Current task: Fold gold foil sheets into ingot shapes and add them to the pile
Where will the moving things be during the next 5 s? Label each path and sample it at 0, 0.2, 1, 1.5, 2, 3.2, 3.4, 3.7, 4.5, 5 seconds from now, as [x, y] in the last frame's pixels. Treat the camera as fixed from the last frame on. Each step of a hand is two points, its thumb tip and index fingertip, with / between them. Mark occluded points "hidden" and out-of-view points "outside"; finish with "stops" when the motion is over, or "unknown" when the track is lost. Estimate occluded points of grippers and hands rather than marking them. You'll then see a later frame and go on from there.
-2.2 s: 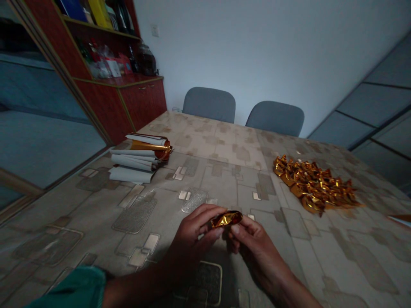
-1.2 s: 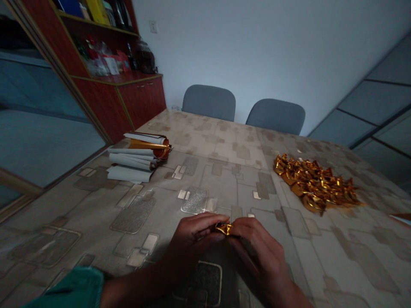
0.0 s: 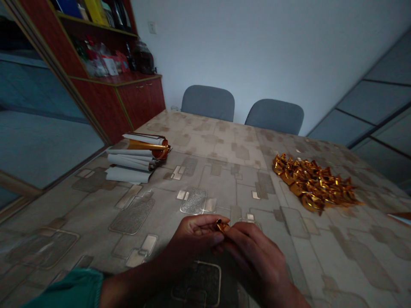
gold foil ingot: [223, 227] [222, 225] [225, 229] [229, 232] [227, 239] [229, 231] [230, 229] [228, 229] [225, 231] [225, 232]
left hand: [225, 237]/[227, 224] [224, 234]/[226, 219] [225, 237]/[231, 224] [225, 239]/[229, 224] [226, 242]/[235, 234] [226, 238]/[227, 221] [224, 236]/[226, 221] [222, 231]/[226, 216] [224, 238]/[223, 224] [226, 241]/[227, 229]
right hand: [228, 246]/[220, 232] [230, 245]/[222, 231] [226, 246]/[220, 230] [229, 242]/[225, 234] [229, 234]/[228, 237] [232, 243]/[232, 231] [232, 235]/[233, 222] [228, 240]/[228, 237] [243, 250]/[232, 241] [230, 249]/[226, 244]

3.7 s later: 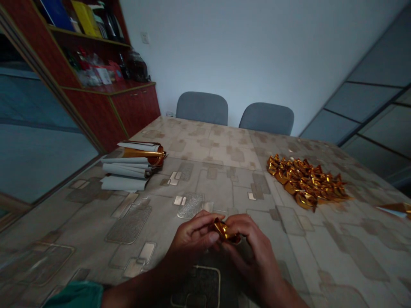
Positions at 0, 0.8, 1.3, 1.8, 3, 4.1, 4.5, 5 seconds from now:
left hand: [219, 233]/[223, 218] [221, 240]/[221, 227] [223, 243]/[224, 231] [222, 242]/[223, 228] [223, 242]/[225, 229] [221, 233]/[221, 220] [223, 233]/[221, 220] [221, 232]/[216, 222]
right hand: [226, 241]/[225, 238] [240, 250]/[228, 242] [227, 250]/[223, 245] [227, 250]/[221, 242] [231, 241]/[230, 238] [226, 236]/[226, 229] [219, 238]/[223, 231] [224, 238]/[225, 238]

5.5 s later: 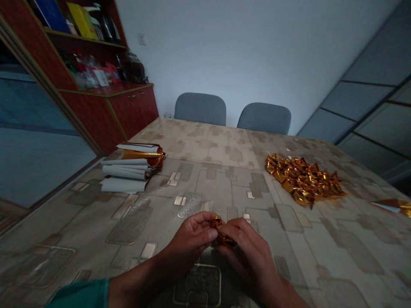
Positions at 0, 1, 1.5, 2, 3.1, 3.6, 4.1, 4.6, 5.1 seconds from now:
left hand: [218, 233]/[219, 223] [218, 232]/[219, 219] [218, 233]/[220, 220] [218, 233]/[221, 220] [218, 231]/[220, 218] [220, 237]/[216, 228] [221, 238]/[220, 230] [222, 243]/[221, 230] [219, 235]/[219, 234]
right hand: [223, 246]/[214, 232] [227, 247]/[221, 233] [224, 249]/[218, 245] [224, 250]/[217, 241] [226, 247]/[222, 251] [227, 235]/[227, 234] stops

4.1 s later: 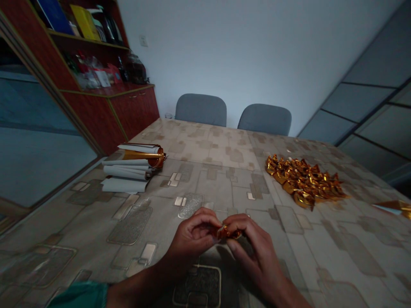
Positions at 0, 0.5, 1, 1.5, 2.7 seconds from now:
gold foil ingot: [226, 233] [224, 237] [225, 237] [224, 239] [219, 229]
left hand: [221, 239]/[220, 231] [222, 245]/[221, 232] [220, 236]/[220, 236] [220, 239]/[218, 237] [217, 238]/[221, 221]
right hand: [229, 239]/[226, 238] [230, 234]/[229, 236] [230, 236]/[227, 237] [230, 238]/[227, 244] [229, 239]/[217, 235]

